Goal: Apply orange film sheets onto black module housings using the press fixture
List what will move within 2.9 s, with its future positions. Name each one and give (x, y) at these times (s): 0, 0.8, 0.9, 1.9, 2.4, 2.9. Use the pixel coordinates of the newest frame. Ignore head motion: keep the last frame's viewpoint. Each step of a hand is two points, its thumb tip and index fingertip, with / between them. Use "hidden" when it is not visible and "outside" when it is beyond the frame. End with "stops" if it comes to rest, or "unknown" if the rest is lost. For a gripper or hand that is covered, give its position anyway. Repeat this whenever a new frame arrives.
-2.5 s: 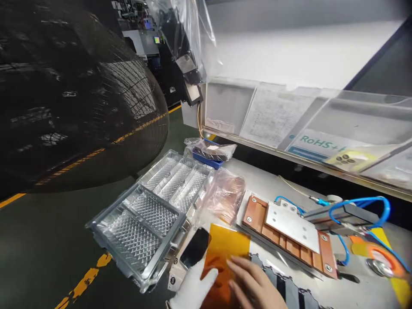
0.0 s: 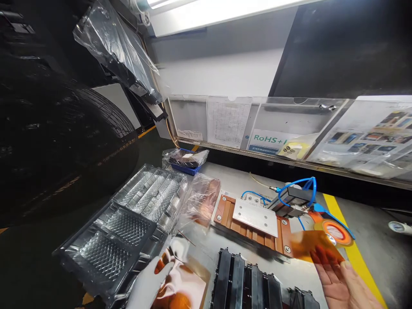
stack of orange film sheets: (180, 288) (196, 261) stops
orange film sheet: (315, 246) (258, 295) (269, 297) (261, 220) (258, 216) (257, 215)
left hand: (171, 262)/(165, 273) (255, 285)/(257, 287) (253, 284)/(253, 288) (240, 210)/(236, 214) (235, 206)/(233, 207) (235, 205)/(232, 206)
right hand: (337, 254)/(328, 248) (265, 280)/(264, 289) (274, 284)/(264, 286) (287, 224)/(290, 241) (277, 218)/(281, 230) (275, 219)/(284, 231)

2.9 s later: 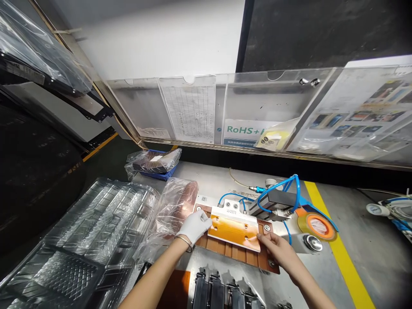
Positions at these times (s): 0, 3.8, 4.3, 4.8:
black module housing: (201, 290) (234, 253) (235, 237) (236, 236)
left hand: (210, 221)/(205, 224) (233, 267)/(217, 261) (234, 257)/(231, 258) (247, 262)/(248, 231)

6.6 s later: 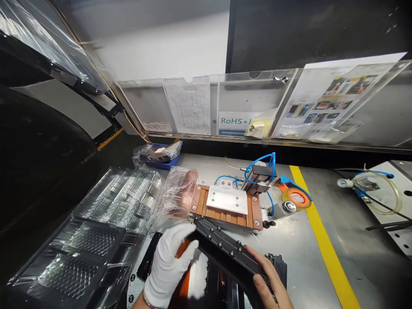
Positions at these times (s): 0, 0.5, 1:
black module housing: (230, 255) (226, 259) (219, 270)
left hand: (193, 244)/(194, 228) (223, 277)/(231, 261) (186, 260)/(188, 264)
right hand: (256, 271)/(247, 249) (248, 275)/(242, 256) (239, 276)/(234, 259)

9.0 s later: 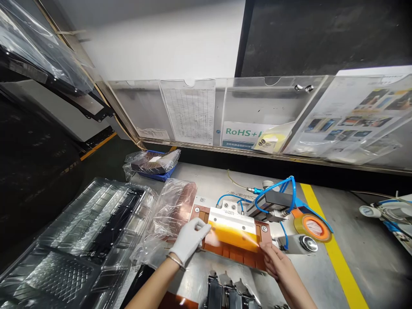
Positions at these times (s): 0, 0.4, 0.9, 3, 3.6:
black module housing: (215, 294) (215, 294) (215, 294) (231, 231) (231, 231)
left hand: (211, 225)/(205, 232) (210, 220)/(205, 225) (210, 220)/(202, 225) (236, 267)/(236, 255) (238, 265)/(233, 231)
right hand: (259, 241)/(267, 258) (254, 232)/(262, 242) (252, 234)/(265, 246) (290, 287)/(284, 268) (290, 276)/(282, 260)

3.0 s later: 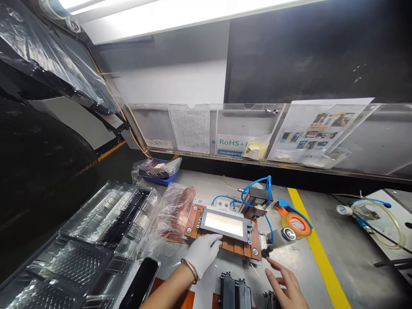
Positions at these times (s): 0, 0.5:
left hand: (225, 244)/(225, 238) (228, 247)/(225, 222)

